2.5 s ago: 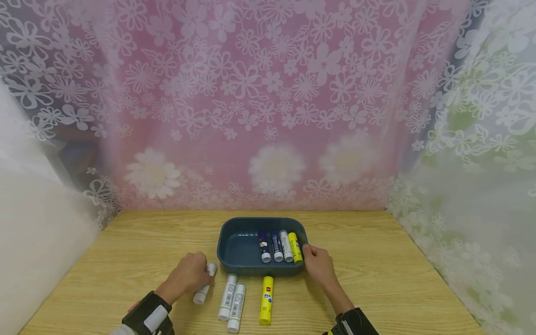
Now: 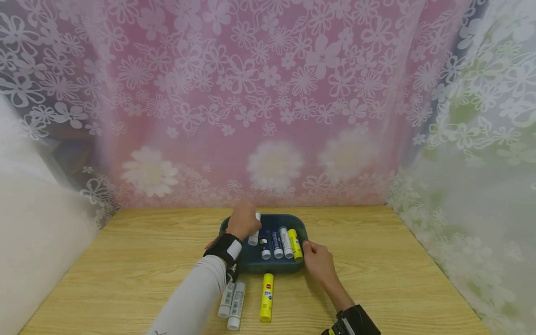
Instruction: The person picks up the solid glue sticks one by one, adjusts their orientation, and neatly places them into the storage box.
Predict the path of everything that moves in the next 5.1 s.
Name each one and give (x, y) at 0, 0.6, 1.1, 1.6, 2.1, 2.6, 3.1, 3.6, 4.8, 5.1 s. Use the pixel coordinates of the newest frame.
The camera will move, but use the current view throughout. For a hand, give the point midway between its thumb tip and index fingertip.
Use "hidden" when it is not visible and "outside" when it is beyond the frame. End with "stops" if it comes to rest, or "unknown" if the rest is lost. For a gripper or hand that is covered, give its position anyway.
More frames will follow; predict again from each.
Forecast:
white glue stick: (255, 230) (257, 240) (260, 241) stops
left hand: (260, 225) (263, 231) stops

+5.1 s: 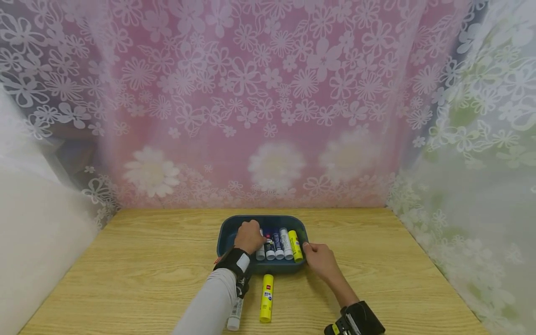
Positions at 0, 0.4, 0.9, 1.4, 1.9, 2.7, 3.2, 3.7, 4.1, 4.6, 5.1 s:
left hand: (265, 236) (254, 234) (254, 238) (241, 249) (233, 268) (230, 287) (228, 291) (237, 285) (239, 288) (235, 291) (232, 291)

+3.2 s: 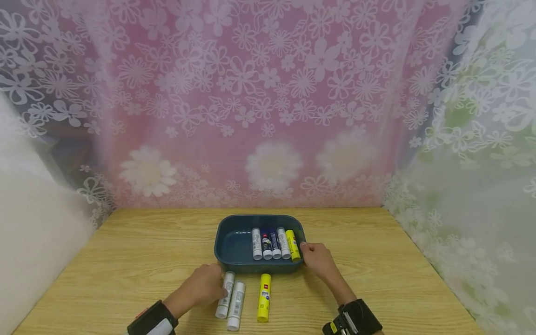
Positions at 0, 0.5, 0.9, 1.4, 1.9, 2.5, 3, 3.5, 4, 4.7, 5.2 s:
white glue stick: (225, 295) (226, 296) (225, 295) (225, 295) (223, 294) (218, 294) (218, 293) (217, 293) (215, 292) (209, 287) (205, 281)
left hand: (226, 291) (235, 285) (236, 287) (232, 291) (229, 291) (226, 288) (222, 291) (222, 291) (219, 290) (218, 282) (214, 278)

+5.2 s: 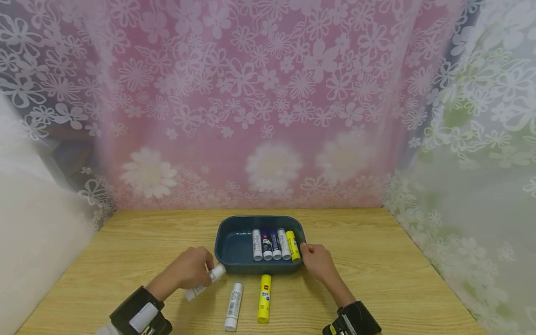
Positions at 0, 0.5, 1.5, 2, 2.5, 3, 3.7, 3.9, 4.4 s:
white glue stick: (205, 282) (205, 281) (225, 244) (234, 228) (241, 212) (246, 209) (247, 221) (249, 228) (250, 237)
left hand: (214, 278) (214, 278) (232, 243) (241, 228) (248, 213) (253, 206) (254, 215) (254, 220) (254, 228)

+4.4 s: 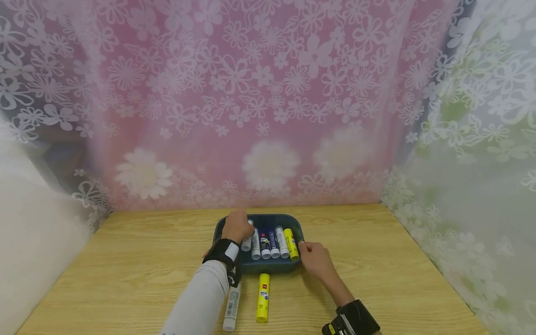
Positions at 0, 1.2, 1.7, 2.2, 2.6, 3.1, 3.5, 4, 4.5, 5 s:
left hand: (251, 228) (251, 232) (252, 234) (251, 233) (251, 235) (251, 235) (249, 229) (249, 221) (252, 241) (243, 281)

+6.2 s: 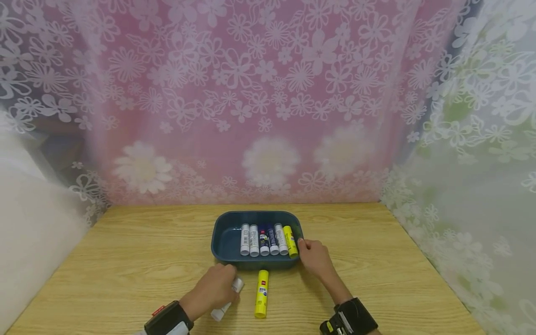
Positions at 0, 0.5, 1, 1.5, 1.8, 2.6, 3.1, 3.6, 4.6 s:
white glue stick: (228, 300) (227, 299) (213, 292) (193, 270) (192, 255) (196, 237) (206, 224) (217, 215) (232, 216)
left hand: (240, 292) (238, 293) (222, 287) (208, 265) (201, 252) (206, 234) (216, 220) (226, 209) (240, 210)

